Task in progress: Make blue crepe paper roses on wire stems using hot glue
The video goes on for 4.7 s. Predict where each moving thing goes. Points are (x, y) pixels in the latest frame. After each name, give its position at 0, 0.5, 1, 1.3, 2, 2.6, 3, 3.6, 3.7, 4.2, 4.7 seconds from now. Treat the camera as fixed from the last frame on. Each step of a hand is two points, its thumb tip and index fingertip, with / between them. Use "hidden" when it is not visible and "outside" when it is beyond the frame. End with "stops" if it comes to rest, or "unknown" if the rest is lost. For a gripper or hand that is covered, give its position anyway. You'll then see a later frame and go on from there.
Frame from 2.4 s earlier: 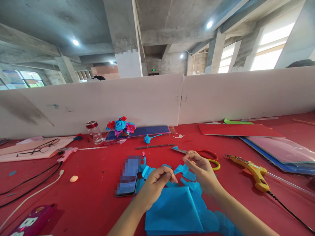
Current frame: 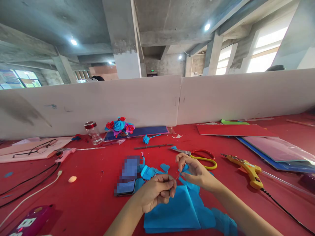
wire stem with blue paper bud: (181, 172) (180, 173) (179, 172) (179, 171) (178, 171) (169, 159) (175, 165) (178, 169) stops
yellow hot glue gun: (249, 168) (249, 168) (249, 168) (249, 168) (249, 168) (249, 168) (240, 172) (222, 177) (218, 179) (206, 182) (205, 181)
left hand: (177, 181)/(174, 185) (175, 181)/(174, 185) (172, 180)/(172, 184) (172, 180)/(171, 184) (173, 183)/(172, 185) (166, 170)/(167, 171) (169, 170)/(173, 174) (167, 174)/(173, 178) (167, 176)/(172, 178) (164, 180)/(171, 176) (163, 181)/(172, 174)
right hand: (181, 174)/(181, 173) (184, 174)/(181, 174) (183, 171)/(179, 174) (183, 174)/(178, 176) (185, 177)/(180, 177) (242, 167)/(248, 177) unknown

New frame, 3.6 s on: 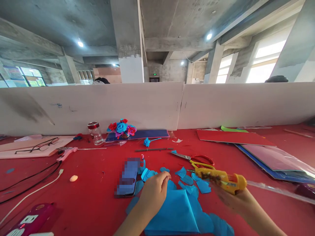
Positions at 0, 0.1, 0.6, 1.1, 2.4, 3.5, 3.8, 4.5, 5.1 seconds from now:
yellow hot glue gun: (220, 181) (217, 182) (206, 185) (205, 184) (206, 183) (207, 187) (205, 188) (207, 189) (207, 191)
left hand: (168, 177)/(173, 181) (167, 179)/(173, 181) (164, 183)/(171, 179) (163, 184)/(172, 178) (163, 181)/(170, 177) (167, 179)/(171, 178) (166, 177)/(170, 178) stops

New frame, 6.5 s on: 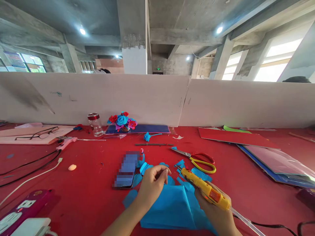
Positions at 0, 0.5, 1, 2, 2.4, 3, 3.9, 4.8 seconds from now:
wire stem with blue paper bud: (177, 165) (178, 165) (165, 162) (169, 167) (164, 154) (167, 152) (169, 154) (170, 154)
yellow hot glue gun: (207, 189) (206, 190) (252, 179) (242, 171) (243, 173) stops
left hand: (170, 168)/(172, 176) (169, 169)/(173, 176) (160, 160)/(164, 167) (166, 165)/(169, 168) (162, 161)/(162, 163) (161, 159)/(162, 167) (162, 160)/(163, 170) (162, 161)/(164, 169)
right hand: (195, 187)/(198, 193) (194, 187)/(194, 188) (234, 176)/(232, 179) (239, 180)/(243, 183) (192, 166)/(188, 168) (202, 171)/(198, 174) (198, 168)/(190, 163) unknown

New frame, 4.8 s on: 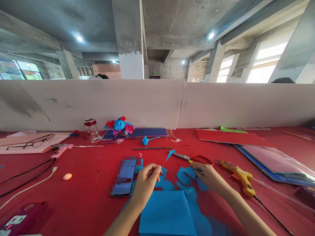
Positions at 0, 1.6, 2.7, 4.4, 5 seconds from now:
wire stem with blue paper bud: (168, 158) (169, 159) (169, 159) (147, 148) (131, 143)
left hand: (161, 166)/(162, 175) (162, 166)/(163, 176) (162, 167)/(163, 177) (152, 160)/(155, 169) (137, 152)/(139, 160)

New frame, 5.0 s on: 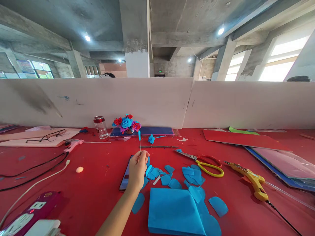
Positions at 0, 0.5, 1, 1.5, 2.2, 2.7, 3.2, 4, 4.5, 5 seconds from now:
wire stem with blue paper bud: (140, 140) (163, 152) (168, 155) (163, 153) (140, 142) (138, 141) (140, 142) (134, 140) (141, 141) (169, 156)
blue crepe paper petal: hidden (188, 178) (173, 177) (174, 173) hidden hidden hidden hidden hidden hidden
blue crepe paper petal: hidden hidden hidden hidden hidden hidden (152, 174) (153, 173) (158, 168) (173, 173)
left hand: (146, 149)/(148, 157) (170, 166)/(172, 174) (173, 174)/(176, 181) (170, 173)/(171, 171) (148, 152)/(147, 159) (146, 153)/(145, 161) (147, 153)/(146, 161) (144, 152)/(142, 158) (150, 152)/(149, 160) (174, 174)/(172, 182)

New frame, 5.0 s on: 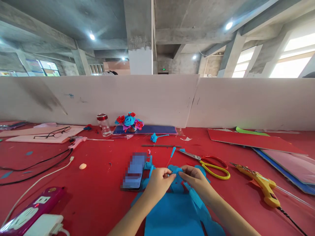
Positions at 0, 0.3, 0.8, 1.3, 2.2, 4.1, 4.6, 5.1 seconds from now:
wire stem with blue paper bud: (172, 156) (169, 154) (170, 157) (170, 156) (168, 156) (183, 161) (183, 161) (179, 159)
blue crepe paper petal: (176, 174) (177, 173) (178, 173) (178, 175) (176, 173) hidden hidden (228, 207)
left hand: (177, 174)/(175, 183) (176, 171)/(175, 180) (177, 174)/(176, 184) (177, 173)/(177, 182) (170, 171)/(171, 178) (175, 168)/(177, 169) (175, 168)/(176, 170) (173, 164)/(174, 170)
right hand: (178, 171)/(179, 175) (181, 170)/(180, 170) (181, 169)/(181, 171) (183, 168)/(188, 173) (181, 169)/(184, 178) unknown

